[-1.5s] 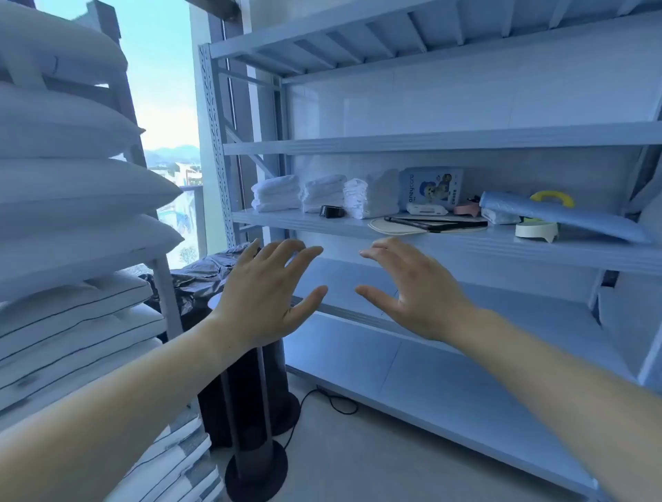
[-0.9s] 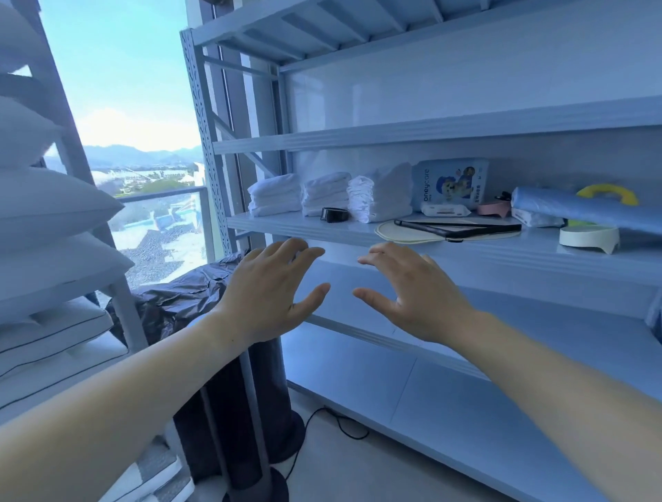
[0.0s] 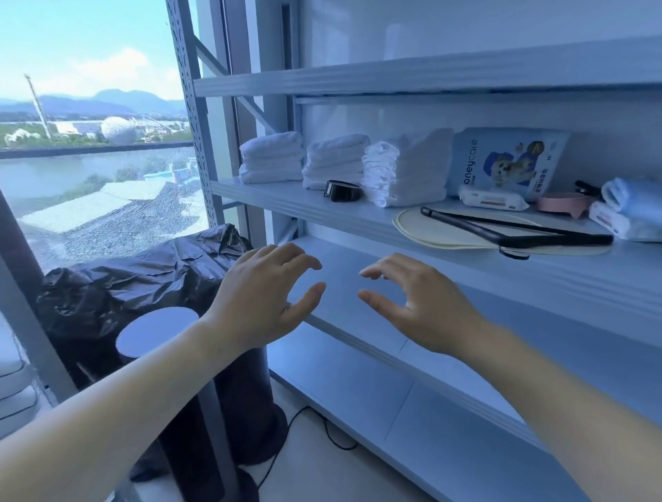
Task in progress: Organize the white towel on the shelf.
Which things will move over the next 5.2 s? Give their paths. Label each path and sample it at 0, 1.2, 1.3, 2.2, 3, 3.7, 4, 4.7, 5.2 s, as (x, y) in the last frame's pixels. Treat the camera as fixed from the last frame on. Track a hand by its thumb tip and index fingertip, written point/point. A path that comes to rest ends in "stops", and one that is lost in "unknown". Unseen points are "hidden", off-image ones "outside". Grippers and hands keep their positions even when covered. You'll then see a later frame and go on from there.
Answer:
left hand: (324, 280)/(317, 269) (282, 172)/(279, 175) (281, 170)/(278, 172) (259, 165)/(259, 161) (258, 178)/(257, 172) (257, 177)/(257, 175) (258, 175)/(258, 173) (260, 179)/(261, 172) (264, 178)/(267, 173)
right hand: (359, 289)/(357, 273) (297, 172)/(296, 159) (297, 168)/(296, 156) (273, 163)/(274, 156) (274, 177)/(277, 170) (272, 177)/(275, 168) (274, 178)/(276, 168) (276, 176)/(279, 168) (281, 176)/(281, 168)

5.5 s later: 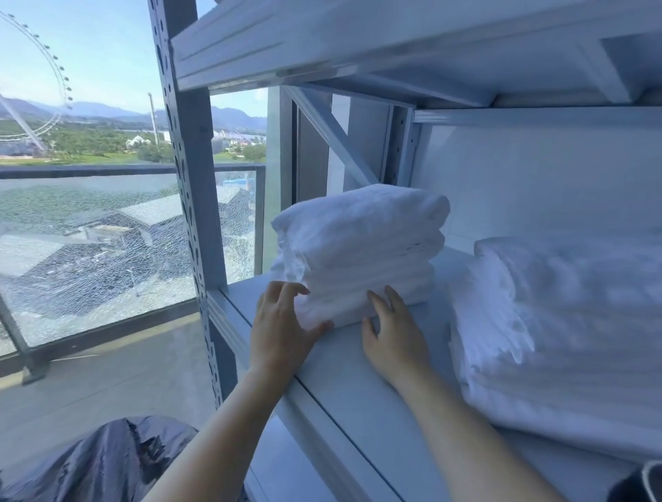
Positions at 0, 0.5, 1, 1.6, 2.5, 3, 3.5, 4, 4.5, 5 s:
small stack of folded white towels: (564, 340) (564, 340) (564, 340) (564, 340) (564, 340) (564, 340) (564, 340) (564, 340) (583, 342) (572, 327)
left hand: (328, 322)/(306, 293) (328, 323)/(302, 276) (340, 333)/(320, 288) (339, 326)/(316, 285) (344, 332)/(320, 288) (343, 328)/(318, 287) (418, 309)/(407, 270) (525, 344)/(521, 273) (577, 374)/(582, 298) (592, 356)/(591, 292)
right hand: (366, 313)/(370, 285) (358, 317)/(365, 287) (370, 315)/(377, 287) (368, 320)/(378, 287) (381, 323)/(376, 290) (374, 313)/(379, 282) (509, 197)/(518, 147) outside outside/(647, 273) (660, 335)/(616, 248)

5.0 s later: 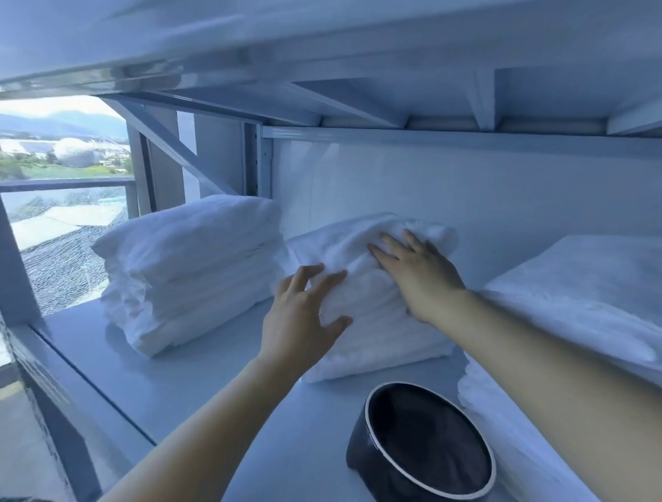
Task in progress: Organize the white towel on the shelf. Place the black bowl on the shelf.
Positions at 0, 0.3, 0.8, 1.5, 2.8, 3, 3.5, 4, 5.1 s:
small stack of folded white towels: (367, 298) (361, 298) (353, 296) (349, 293) (369, 290) (373, 288) (378, 280) stops
black cat bowl: (422, 445) (422, 445) (422, 445) (422, 445) (422, 445) (422, 445) (422, 445) (422, 445) (381, 418)
left hand: (355, 315)/(349, 267) (328, 330)/(326, 255) (310, 256)/(322, 243) (318, 317)/(319, 244) (338, 322)/(341, 255) (337, 322)/(346, 260) (360, 327)/(371, 281) (384, 426)/(401, 407) (364, 486)/(367, 406)
right hand: (401, 292)/(369, 233) (353, 329)/(357, 251) (305, 298)/(347, 250) (325, 326)/(356, 244) (385, 343)/(382, 257) (396, 340)/(389, 257) (385, 352)/(395, 296) (414, 415)/(410, 367) (411, 489)/(404, 443)

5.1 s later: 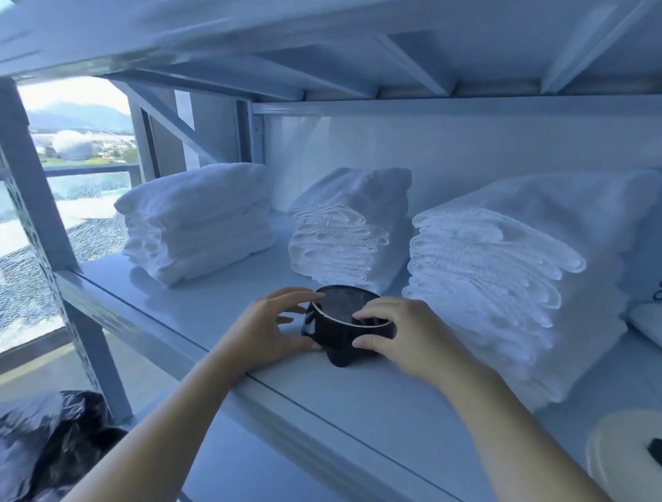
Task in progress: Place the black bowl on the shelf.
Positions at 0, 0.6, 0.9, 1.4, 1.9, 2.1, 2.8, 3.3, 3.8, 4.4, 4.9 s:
black cat bowl: (346, 323) (339, 305) (338, 293) (351, 298) (346, 302) (339, 309) (316, 333) (315, 339) (323, 327) (338, 318) (332, 315)
left hand: (323, 347)/(326, 297) (311, 312)/(311, 268) (313, 307)/(310, 264) (307, 298)/(313, 271) (307, 275)/(318, 266) (297, 277)/(318, 273) (269, 302)/(275, 320) (274, 321)/(283, 298) (296, 349)/(296, 308) (349, 338)/(335, 327) (377, 266)/(378, 259)
right hand: (351, 341)/(351, 318) (348, 330)/(344, 286) (349, 310)/(348, 266) (367, 282)/(366, 259) (376, 290)/(368, 255) (366, 298)/(366, 258) (338, 327)/(338, 299) (321, 381)/(322, 331) (363, 330)/(352, 310) (358, 321)/(354, 301) (410, 276)/(407, 254)

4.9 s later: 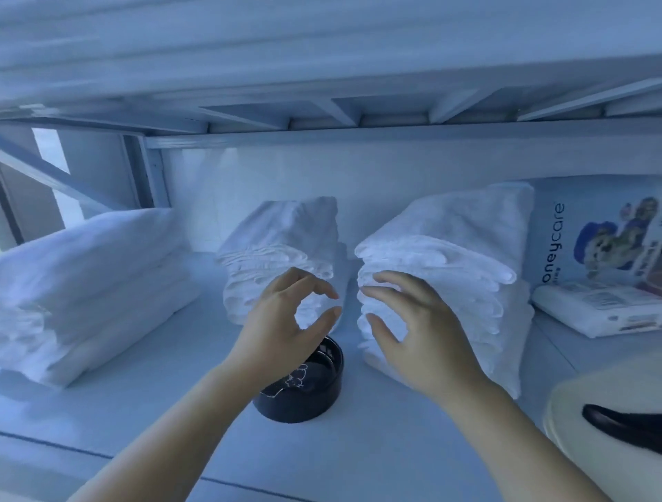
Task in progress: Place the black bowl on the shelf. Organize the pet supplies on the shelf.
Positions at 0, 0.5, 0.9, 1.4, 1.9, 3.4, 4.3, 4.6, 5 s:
black clothes hanger: (626, 426) (626, 426) (626, 426) (626, 426) (626, 426) outside outside stops
cream oval pet mats: (610, 430) (610, 430) (610, 430) (610, 430) (610, 430) (610, 430) (610, 430) (610, 430) outside
left hand: (338, 310)/(338, 303) (410, 282)/(418, 231) (429, 282)/(432, 222) (441, 304)/(430, 240) (486, 314)/(450, 244) outside outside (638, 372)/(604, 355) (628, 356)/(608, 359)
right hand: (373, 313)/(364, 291) (436, 296)/(448, 242) (426, 308)/(449, 223) (448, 320)/(454, 245) (483, 321)/(474, 248) outside outside outside/(659, 349) outside

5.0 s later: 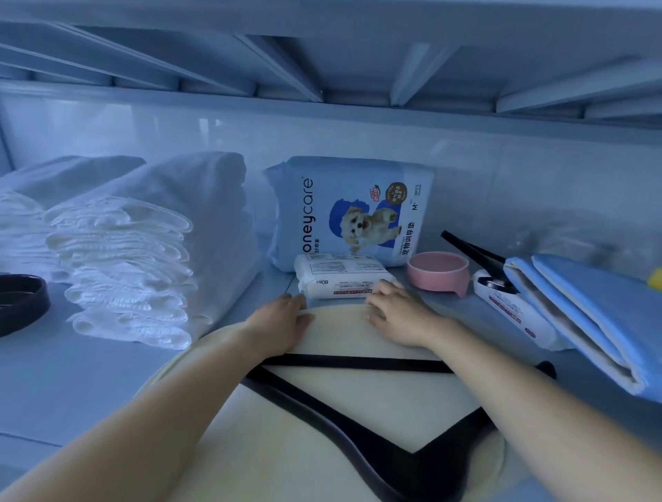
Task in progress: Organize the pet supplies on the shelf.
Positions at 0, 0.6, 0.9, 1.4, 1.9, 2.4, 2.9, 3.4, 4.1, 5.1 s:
black clothes hanger: (398, 419) (398, 419) (398, 419) (402, 418) (384, 410) stops
cream oval pet mats: (331, 404) (356, 392) (366, 397) (364, 410) (364, 410) (362, 404) (364, 399) (358, 387) stops
white pack of wet wipes: (344, 276) (344, 276) (344, 276) (344, 276) (344, 276) (344, 276) (344, 276) (347, 278) (355, 269) (364, 286)
left hand: (310, 312)/(301, 315) (350, 299)/(343, 293) (364, 309)/(368, 291) (362, 355)/(354, 351) (319, 319)/(314, 322) (306, 306)/(304, 305) (325, 299)/(318, 290) (321, 294)/(322, 260) (315, 274)/(324, 243) (331, 285)/(336, 259)
right hand: (363, 312)/(365, 307) (402, 301)/(418, 313) (415, 317)/(419, 305) (402, 379)/(410, 369) (409, 316)/(414, 304) (426, 321)/(434, 321) (419, 317)/(419, 309) (377, 296)/(376, 264) (384, 282)/(386, 253) (373, 298)/(385, 267)

